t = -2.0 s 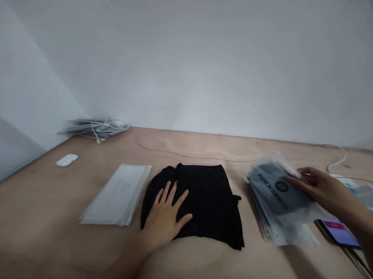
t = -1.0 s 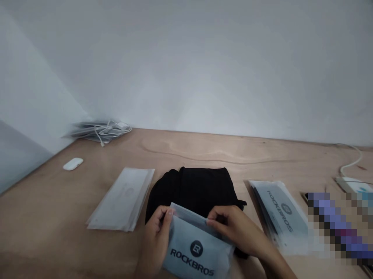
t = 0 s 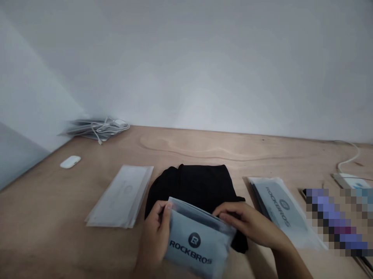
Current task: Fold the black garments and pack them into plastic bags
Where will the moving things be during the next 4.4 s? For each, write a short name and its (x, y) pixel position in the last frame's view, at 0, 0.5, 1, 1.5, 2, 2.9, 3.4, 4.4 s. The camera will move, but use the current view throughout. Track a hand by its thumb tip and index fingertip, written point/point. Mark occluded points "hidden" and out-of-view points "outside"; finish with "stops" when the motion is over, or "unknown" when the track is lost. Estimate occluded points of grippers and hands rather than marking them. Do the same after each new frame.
frosted ROCKBROS zip bag: (195, 240) (192, 222) (152, 207) (119, 195) stops
black balaclava: hidden hidden (195, 208) (191, 204) (199, 202) (195, 195) (192, 200) (195, 205)
left hand: (173, 202)/(173, 213) (169, 209)/(157, 197) unknown
right hand: (218, 218)/(211, 221) (199, 217)/(195, 214) (218, 191)/(211, 189) (208, 196)/(206, 198) (218, 190)/(214, 190) (228, 166)/(229, 165) (228, 165)/(227, 164) (220, 168)/(221, 164)

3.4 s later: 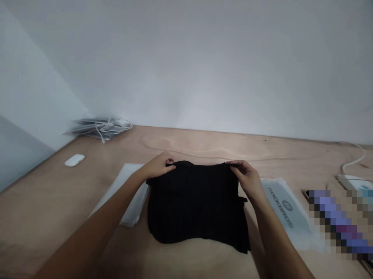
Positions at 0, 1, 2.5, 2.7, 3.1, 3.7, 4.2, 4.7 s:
frosted ROCKBROS zip bag: (286, 212) (286, 212) (283, 213) (283, 212) (246, 235) (218, 260) (201, 239) (203, 244)
black balaclava: (195, 198) (198, 203) (194, 189) stops
left hand: (177, 167)/(175, 166) (186, 171)/(181, 174) (189, 213)/(195, 196) (185, 203)/(190, 194) (201, 223)/(200, 206) (193, 222)/(202, 230) (173, 206)/(173, 225) (180, 207)/(179, 226)
right hand: (231, 165)/(230, 164) (223, 168)/(223, 164) (288, 198)/(293, 204) (295, 199)/(299, 209) (249, 211)/(250, 215) (196, 222)/(198, 225) (230, 226)/(233, 230) (221, 222)/(214, 227)

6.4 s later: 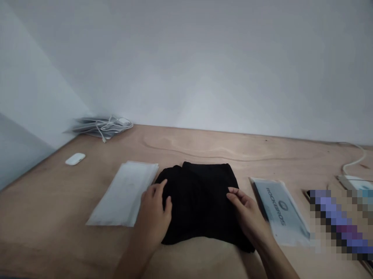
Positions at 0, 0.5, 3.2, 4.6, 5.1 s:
frosted ROCKBROS zip bag: (281, 211) (281, 211) hidden (209, 252) (197, 229)
black balaclava: (200, 203) (200, 194) (200, 203) stops
left hand: (171, 194)/(171, 181) (168, 178)/(167, 169) (180, 230)/(188, 209) (178, 216)/(180, 235) (174, 218)/(173, 209)
right hand: (225, 192)/(223, 190) (233, 176)/(231, 176) unknown

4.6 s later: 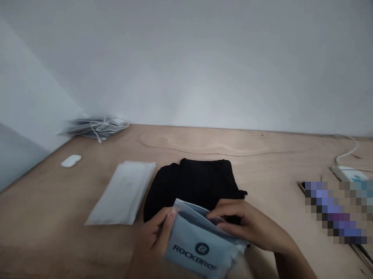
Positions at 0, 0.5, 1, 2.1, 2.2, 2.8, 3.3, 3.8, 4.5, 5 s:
frosted ROCKBROS zip bag: (203, 244) (191, 223) hidden (120, 191) stops
black balaclava: hidden hidden (195, 206) (205, 210) (203, 208) (198, 203) (197, 192) (197, 197) (199, 200) (200, 200)
left hand: (175, 213)/(178, 231) (171, 214)/(171, 206) unknown
right hand: (216, 228)/(207, 225) (205, 211)/(196, 209) (226, 191)/(219, 186) (205, 199)/(199, 197) (209, 195)/(203, 198) (226, 187)/(221, 186) (233, 175)/(229, 176) (229, 162)/(230, 158) (236, 215)/(229, 207) (217, 178)/(216, 167)

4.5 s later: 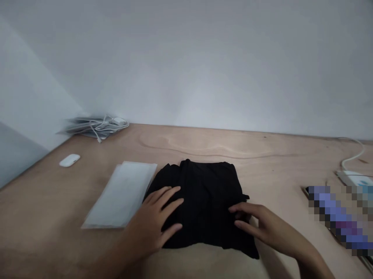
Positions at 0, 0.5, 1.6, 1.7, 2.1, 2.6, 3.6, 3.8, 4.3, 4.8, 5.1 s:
frosted ROCKBROS zip bag: (118, 195) (118, 195) (118, 195) (118, 195) (118, 195) (110, 193) (111, 190) stops
black balaclava: (198, 205) (200, 203) (196, 149) (195, 146) (195, 142) (195, 142) (196, 143) (196, 143) (197, 153) (199, 204) (200, 204)
left hand: (172, 221)/(180, 204) (198, 192)/(196, 172) (179, 166)/(192, 160) (181, 162)/(192, 155) (174, 166)/(181, 154) (132, 202)/(149, 180) (177, 157)/(178, 151) (175, 155)/(178, 152) (168, 174)/(173, 173) (188, 203)/(188, 182) (182, 213)/(187, 194)
right hand: (237, 221)/(229, 211) (218, 180)/(216, 169) (219, 169)/(211, 159) (218, 164)/(211, 154) (219, 169)/(218, 155) (225, 189)/(224, 177) (226, 160)/(223, 157) (227, 159)/(223, 157) (238, 176)/(232, 172) (221, 207)/(217, 188) (227, 211)/(221, 194)

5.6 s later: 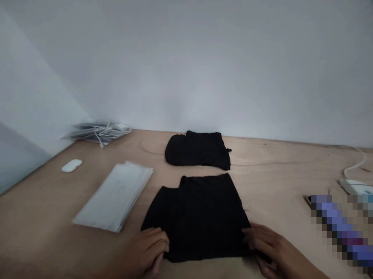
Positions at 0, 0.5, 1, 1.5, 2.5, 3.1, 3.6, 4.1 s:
black balaclava: (198, 219) (201, 213) (198, 210) (198, 211) (196, 212) (207, 212) (195, 219) (195, 220)
left hand: (155, 252)/(168, 258) (168, 189)/(174, 187) (197, 217)/(199, 195) (162, 209)/(160, 193) (164, 205)/(165, 200) (189, 209)/(198, 203) (178, 261)/(188, 233) (182, 248)/(196, 241)
right hand: (259, 255)/(246, 255) (236, 197)/(233, 199) (207, 216)/(204, 196) (228, 212)/(228, 191) (191, 203)/(192, 185) (211, 225)/(203, 220) (211, 264)/(198, 247) (220, 255)/(205, 243)

